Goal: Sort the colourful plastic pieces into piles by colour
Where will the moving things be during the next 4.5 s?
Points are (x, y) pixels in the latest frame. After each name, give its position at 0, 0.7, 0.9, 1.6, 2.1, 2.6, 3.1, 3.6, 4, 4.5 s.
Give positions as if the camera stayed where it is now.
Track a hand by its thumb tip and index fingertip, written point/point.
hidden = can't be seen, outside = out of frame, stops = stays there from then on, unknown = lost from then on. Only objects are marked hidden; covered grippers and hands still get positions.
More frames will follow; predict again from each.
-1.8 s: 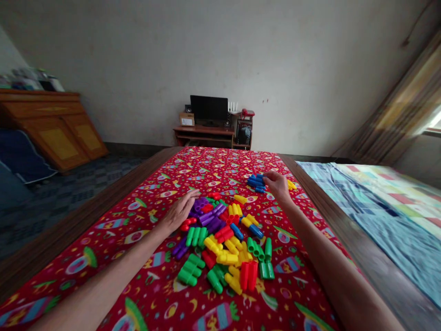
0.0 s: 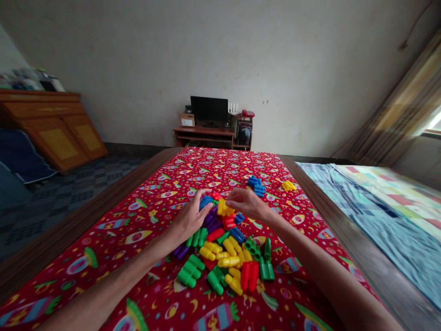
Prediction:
blue plastic piece: (205, 202) (266, 176) (263, 184) hidden hidden hidden hidden hidden hidden hidden
yellow plastic piece: (224, 208) (232, 203) (232, 203) (232, 203) (232, 203) (235, 204) (238, 205) (245, 198) (283, 178) (292, 192)
yellow plastic piece: (223, 214) (215, 219) (216, 215) (244, 180) (280, 185) (282, 189) stops
left hand: (211, 204)/(211, 191) (218, 222)/(227, 212) (216, 218)/(225, 205) (216, 209)/(215, 197) (207, 207)/(208, 205) (201, 203)/(207, 195) (204, 202)/(208, 194) (202, 204)/(211, 200) stops
right hand: (224, 201)/(228, 201) (268, 177)/(264, 177) (263, 184)/(259, 189) (246, 182)/(245, 179) (280, 182)/(281, 186) (214, 221)/(210, 210) (238, 209)/(233, 204) (241, 205)/(236, 200) (280, 182)/(277, 177) (294, 194)/(291, 188)

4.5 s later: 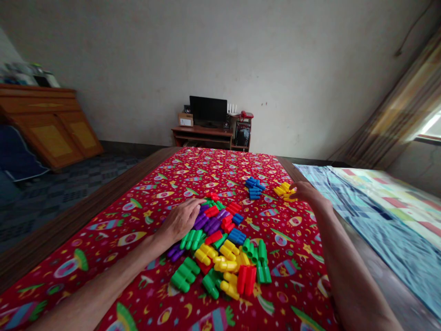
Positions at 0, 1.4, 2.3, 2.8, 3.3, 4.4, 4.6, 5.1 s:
red plastic piece: hidden (228, 217) (228, 217) (230, 212) (247, 200) (299, 223) stops
red plastic piece: hidden hidden hidden hidden hidden (203, 216) (199, 208) (223, 217)
left hand: (199, 206)/(207, 203) (244, 304)/(260, 273) (212, 217)/(216, 227) (224, 219)/(225, 210) (227, 236)/(218, 241) (206, 220)/(211, 218) (207, 210)/(207, 207) (222, 218)/(219, 212)
right hand: (292, 196)/(288, 190) (235, 207)/(232, 207) (238, 227)/(237, 219) (224, 216)/(226, 212) (246, 194)/(244, 201) (227, 228)/(219, 225) (234, 218)/(229, 215) (238, 213)/(239, 215)

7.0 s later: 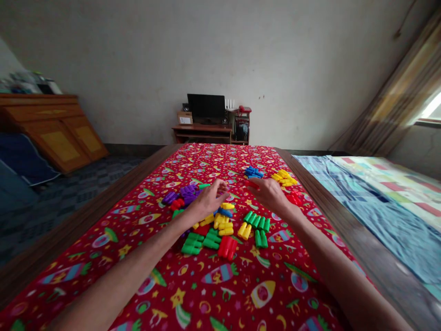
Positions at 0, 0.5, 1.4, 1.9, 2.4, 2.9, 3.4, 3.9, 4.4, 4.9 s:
red plastic piece: (254, 185) (289, 202) (289, 202) hidden hidden hidden hidden hidden hidden hidden
red plastic piece: hidden hidden (231, 197) (255, 187) (283, 197) (284, 196) (284, 196) (284, 196) hidden hidden
yellow plastic piece: (245, 231) (245, 231) (245, 231) (245, 231) (245, 231) (243, 225) (242, 220) (233, 206) (286, 172) (284, 174)
left hand: (232, 195)/(229, 189) (220, 197)/(221, 194) (224, 204)/(230, 197) (230, 203)/(232, 204) (228, 204)/(232, 206) (231, 220)/(233, 214) (219, 208)/(224, 205) (228, 208)/(234, 191) (225, 208)/(233, 201) (226, 231)/(235, 224)
right hand: (249, 188)/(249, 190) (291, 186)/(291, 187) (239, 203)/(231, 194) (258, 193)/(248, 186) (291, 192)/(279, 195) unknown

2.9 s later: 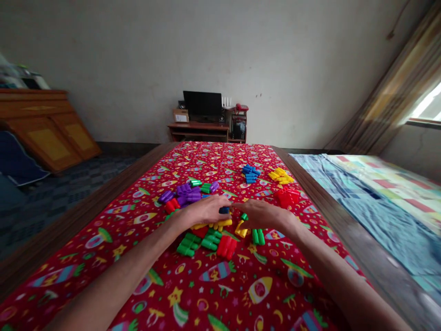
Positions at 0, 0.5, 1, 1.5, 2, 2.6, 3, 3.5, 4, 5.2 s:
yellow plastic piece: (241, 223) (239, 218) (231, 204) (283, 170) (280, 172) hidden hidden hidden hidden hidden
yellow plastic piece: hidden (223, 222) (223, 222) (223, 222) (223, 222) (228, 216) (229, 208) (230, 191) (295, 175) hidden
yellow plastic piece: hidden (211, 225) (211, 225) (211, 225) (211, 225) (211, 225) (211, 225) (211, 225) (220, 224) (252, 172)
left hand: (228, 218)/(230, 213) (217, 206)/(222, 203) (225, 206)/(232, 189) (223, 207)/(230, 199) (224, 229)/(233, 222) (229, 222)/(234, 219) (232, 212)/(236, 212) (230, 195)/(225, 191) (221, 234)/(223, 222) (233, 196)/(232, 185)

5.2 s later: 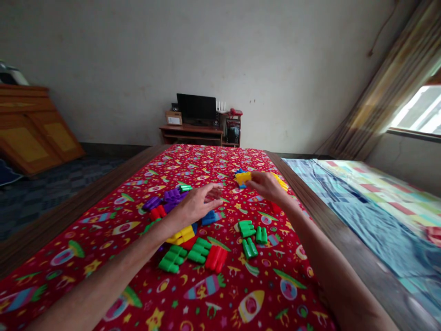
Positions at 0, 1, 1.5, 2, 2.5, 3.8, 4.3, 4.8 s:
yellow plastic piece: (186, 234) (186, 234) (181, 232) (209, 210) (270, 178) hidden hidden hidden
green plastic piece: (195, 194) (195, 194) (195, 194) (195, 194) (195, 194) (195, 194) (210, 198) (217, 217)
left hand: (224, 202)/(224, 191) (202, 211)/(206, 204) (193, 193)/(199, 189) (194, 203)/(198, 195) (194, 202)/(197, 193) (197, 204)/(201, 197) (208, 208)/(212, 197) (208, 215)/(212, 217)
right hand: (249, 184)/(250, 187) (264, 173)/(260, 178) (182, 265)/(174, 251) (208, 216)/(199, 204) (274, 174)/(271, 172) (249, 184)/(244, 184) (222, 206)/(217, 205) (225, 216)/(214, 212)

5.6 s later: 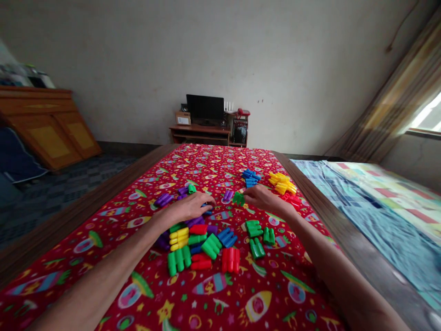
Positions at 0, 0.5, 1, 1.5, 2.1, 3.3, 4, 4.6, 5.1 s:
green plastic piece: (238, 199) (253, 203) (252, 202) (252, 202) (252, 202) (249, 199) stops
green plastic piece: (254, 228) (254, 228) (249, 222) (254, 209) (252, 205) stops
green plastic piece: (269, 235) (269, 235) (269, 235) (269, 235) (263, 196) hidden (256, 195) stops
blue plastic piece: (207, 206) (209, 207) (211, 206) (211, 205) (211, 205) (212, 206) (211, 206) (211, 207) (194, 198)
left hand: (212, 206)/(215, 208) (209, 213)/(216, 210) (215, 209)/(217, 208) (215, 209)/(217, 208) (215, 209)/(216, 208) (214, 209)/(216, 208) (214, 209)/(217, 208) (215, 209)/(217, 209) (195, 189)/(197, 191)
right hand: (247, 199)/(250, 206) (254, 208)/(252, 207) (247, 221)/(240, 220) (258, 205)/(253, 206) (263, 200)/(257, 193) (252, 206)/(242, 198) (248, 185)/(251, 183) (232, 192)/(235, 196) (190, 289)/(183, 245)

